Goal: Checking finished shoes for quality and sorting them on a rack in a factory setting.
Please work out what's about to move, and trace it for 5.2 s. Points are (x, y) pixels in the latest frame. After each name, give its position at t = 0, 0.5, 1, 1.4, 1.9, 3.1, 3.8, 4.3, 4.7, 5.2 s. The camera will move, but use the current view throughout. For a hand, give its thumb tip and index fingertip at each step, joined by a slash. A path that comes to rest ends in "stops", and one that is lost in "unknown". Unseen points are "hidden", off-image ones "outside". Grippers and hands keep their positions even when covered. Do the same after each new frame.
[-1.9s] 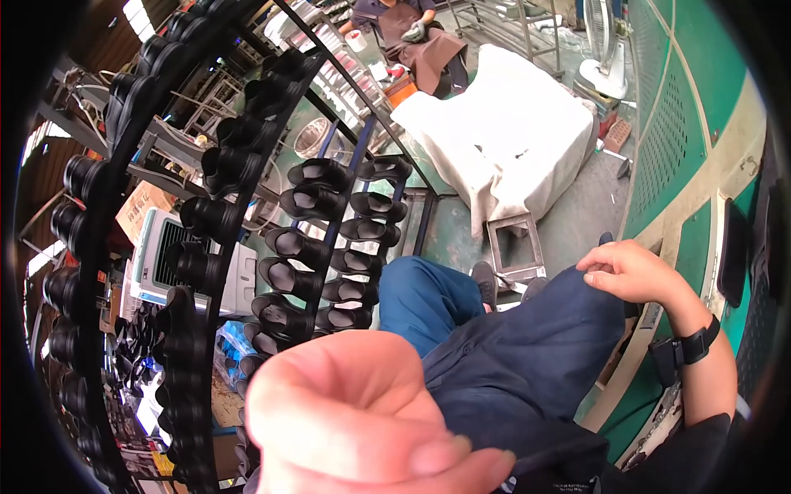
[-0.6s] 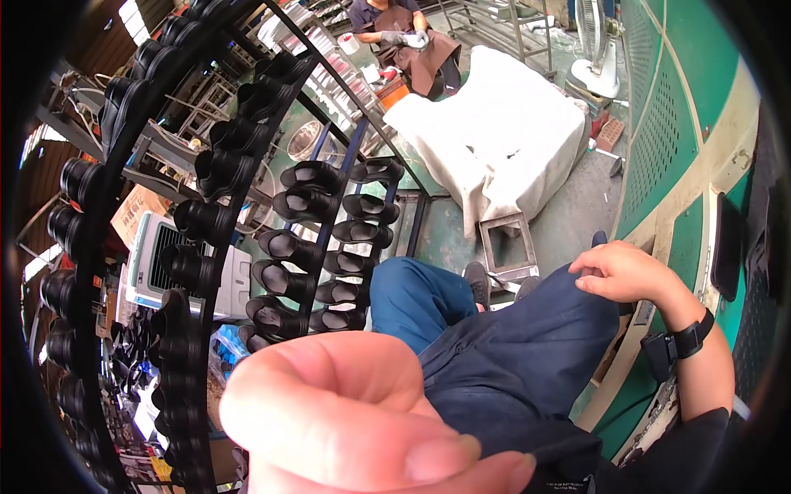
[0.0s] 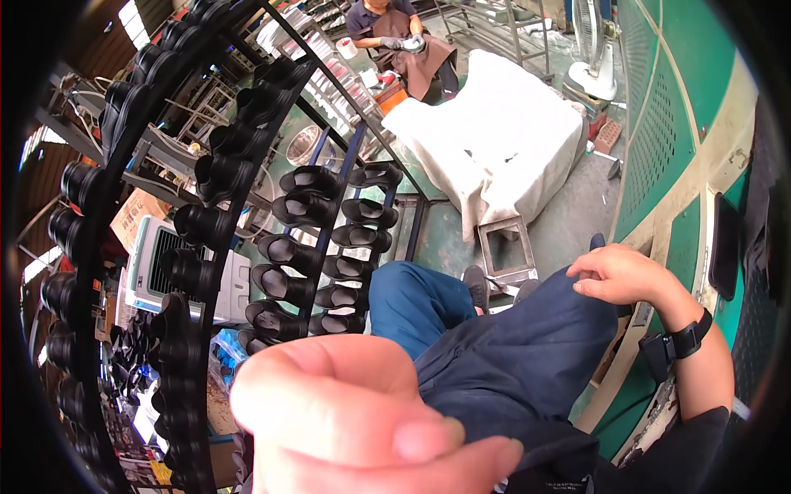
right hand: (582, 290)/(576, 275) (585, 290)/(579, 273) (587, 299)/(583, 281) (595, 297)/(590, 277) (600, 282)/(591, 269) (597, 291)/(591, 274) (598, 289)/(592, 273) (596, 292)/(590, 275) (584, 283)/(578, 264) unknown

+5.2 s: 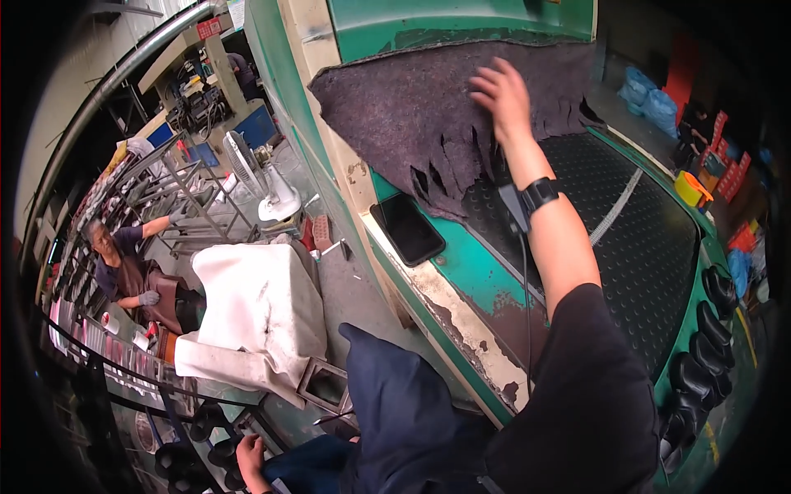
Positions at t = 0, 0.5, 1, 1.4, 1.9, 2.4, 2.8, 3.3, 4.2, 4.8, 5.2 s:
dark gray tattered cloth flap: (445, 109) (514, 88) (449, 103) (498, 105) (433, 14) (434, 20) (433, 23) (453, 100) (363, 183) (363, 183) hidden
left hand: (259, 439)/(257, 436) (266, 424)/(265, 421) (263, 435)/(261, 431) (264, 429)/(262, 426) (250, 429)/(254, 429) (235, 436)/(237, 438) (251, 439)/(252, 441) (274, 440)/(267, 435) (269, 455)/(263, 448) (268, 454)/(264, 447) (278, 445)/(275, 441)
right hand: (490, 80)/(486, 70) (433, 140)/(427, 142) (478, 107)/(464, 107) (526, 43)/(523, 38) outside outside (348, 0)/outside (530, 60)/(526, 50) (390, 198)/(394, 192) (360, 383)/(361, 374) (349, 381)/(332, 371)

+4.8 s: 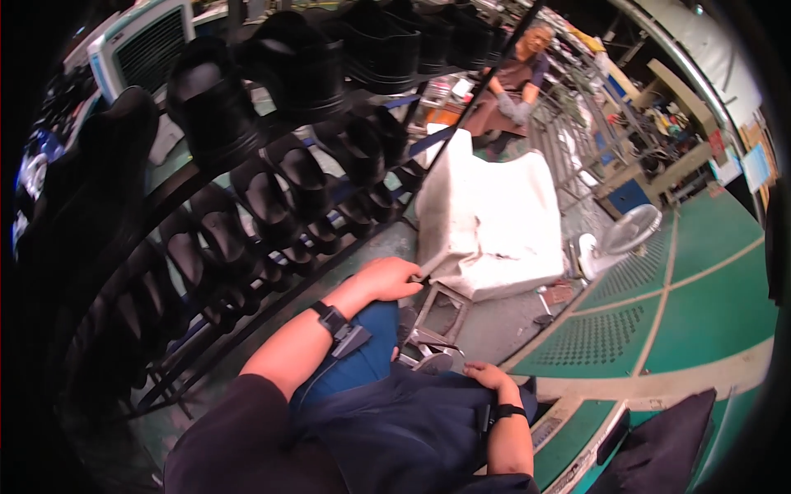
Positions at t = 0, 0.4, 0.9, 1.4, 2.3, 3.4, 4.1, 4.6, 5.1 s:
left hand: (419, 288)/(419, 275) (419, 291)/(416, 279) (411, 283)/(409, 274) (405, 273)/(401, 267) (385, 262)/(383, 256) (385, 262)/(383, 257) (385, 263)/(383, 258) (385, 263)/(383, 257) (405, 275)/(402, 267)
right hand: (468, 370)/(470, 365) (469, 358)/(476, 338) (448, 343)/(442, 340) (444, 339)/(441, 334) (441, 337)/(438, 329) (441, 339)/(438, 329) (441, 341)/(438, 331) (438, 341)/(435, 331) (430, 339)/(427, 332)

